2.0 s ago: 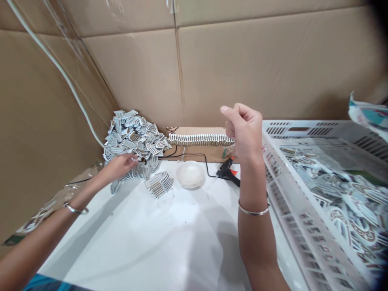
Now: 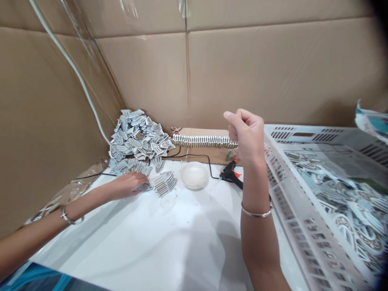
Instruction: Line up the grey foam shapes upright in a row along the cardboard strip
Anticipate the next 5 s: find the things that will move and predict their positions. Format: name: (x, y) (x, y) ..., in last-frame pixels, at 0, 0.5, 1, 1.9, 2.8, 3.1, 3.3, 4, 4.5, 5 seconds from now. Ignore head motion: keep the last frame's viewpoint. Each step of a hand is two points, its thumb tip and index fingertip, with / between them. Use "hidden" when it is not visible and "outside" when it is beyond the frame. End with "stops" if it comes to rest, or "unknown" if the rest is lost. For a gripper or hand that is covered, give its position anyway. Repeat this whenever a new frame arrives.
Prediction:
grey foam shape: (144, 187) (149, 173) (158, 176) (159, 175) hidden hidden hidden hidden hidden hidden
left hand: (139, 189)/(147, 186) (152, 176)/(155, 168) (160, 180)/(161, 173) (161, 181)/(162, 172) (145, 158)/(143, 159) (151, 158)/(151, 164) (152, 158)/(151, 163) (158, 181)/(156, 179) (154, 182)/(153, 182) (152, 187)/(151, 188)
right hand: (226, 113)/(244, 129) (226, 114)/(246, 130) (232, 111)/(250, 129) (231, 112)/(250, 129) (230, 112)/(249, 128) (227, 112)/(246, 128) (225, 113)/(243, 129) (217, 118)/(236, 132) (207, 121)/(226, 135) (205, 123)/(224, 136)

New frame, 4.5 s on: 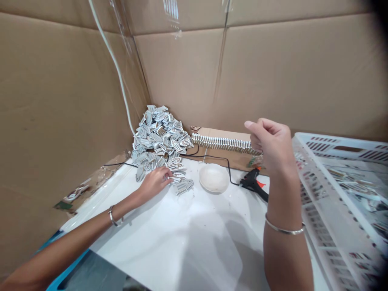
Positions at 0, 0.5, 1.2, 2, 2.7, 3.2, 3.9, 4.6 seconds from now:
grey foam shape: (176, 177) (175, 179) (170, 177) (182, 183) (183, 182) (184, 181) hidden hidden
left hand: (173, 178)/(172, 179) (170, 183)/(169, 184) (171, 182)/(170, 176) (185, 190)/(183, 180) (180, 189)/(184, 176) (180, 189)/(184, 176) (172, 173)/(171, 173) (179, 182)/(178, 177)
right hand: (245, 123)/(266, 141) (242, 125)/(263, 141) (248, 125)/(268, 141) (255, 122)/(277, 140) (261, 122)/(283, 139) (262, 120)/(284, 139) (261, 121)/(282, 139) (251, 124)/(271, 141)

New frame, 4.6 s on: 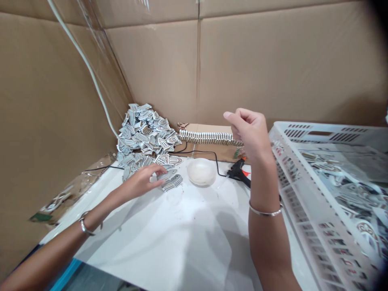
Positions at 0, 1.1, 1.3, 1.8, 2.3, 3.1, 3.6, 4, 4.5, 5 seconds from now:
grey foam shape: hidden hidden (162, 163) (163, 164) (164, 171) (155, 176) (156, 173) (167, 175) (168, 176) hidden
left hand: (165, 179)/(165, 174) (166, 169)/(165, 167) (163, 166)/(162, 162) (160, 171)/(160, 170) (162, 174)/(163, 171) (157, 180)/(162, 175) (153, 178)/(152, 175) (163, 181)/(162, 176) (164, 182)/(163, 177) (163, 167)/(162, 166)
right hand: (225, 115)/(244, 129) (227, 113)/(248, 128) stops

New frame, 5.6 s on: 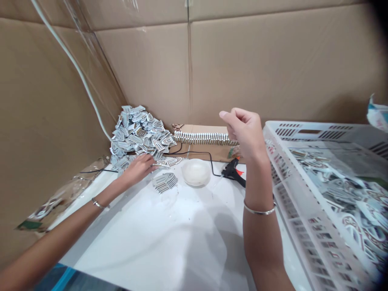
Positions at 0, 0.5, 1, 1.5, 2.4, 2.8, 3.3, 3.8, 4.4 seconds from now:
stack of grey foam shapes: (165, 183) (165, 183) (165, 183) (165, 183) (170, 179) (171, 179) (171, 179) (168, 178) (164, 132)
grey foam shape: (160, 163) (158, 168) (155, 169) (161, 176) hidden hidden hidden hidden hidden
left hand: (157, 167)/(156, 167) (151, 180)/(156, 175) (152, 172)/(152, 167) (163, 180)/(163, 174) (166, 186)/(171, 166) (166, 187)/(171, 166) (165, 187)/(171, 168) (164, 186)/(170, 165) (168, 143)/(160, 117)
right hand: (221, 114)/(240, 128) (219, 114)/(238, 129) (218, 115)/(237, 129) (219, 113)/(239, 129) (221, 114)/(241, 128) (218, 114)/(237, 129) (185, 140)/(196, 146) (175, 157)/(181, 163) (157, 135)/(175, 125)

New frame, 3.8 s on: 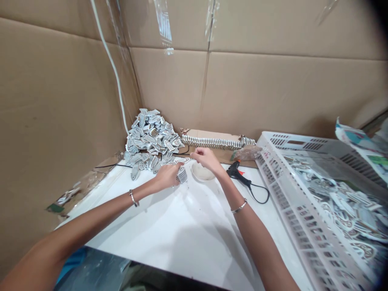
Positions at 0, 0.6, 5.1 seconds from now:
stack of grey foam shapes: (181, 174) (187, 133) (239, 138)
left hand: (177, 181)/(182, 163) (188, 142)/(183, 120) (238, 138)/(232, 137)
right hand: (192, 154)/(197, 159) (182, 134)/(192, 128) (242, 135)/(244, 133)

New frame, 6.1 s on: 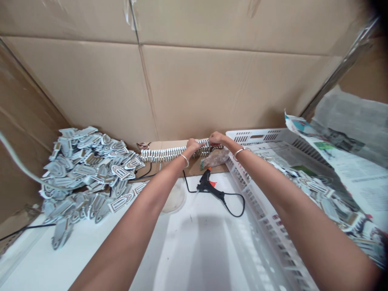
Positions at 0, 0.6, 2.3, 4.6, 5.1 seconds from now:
left hand: (207, 145)/(200, 143) (207, 146)/(198, 144) (200, 153)/(196, 148) unknown
right hand: (207, 143)/(210, 141) (205, 148)/(207, 145) (206, 146)/(202, 146) stops

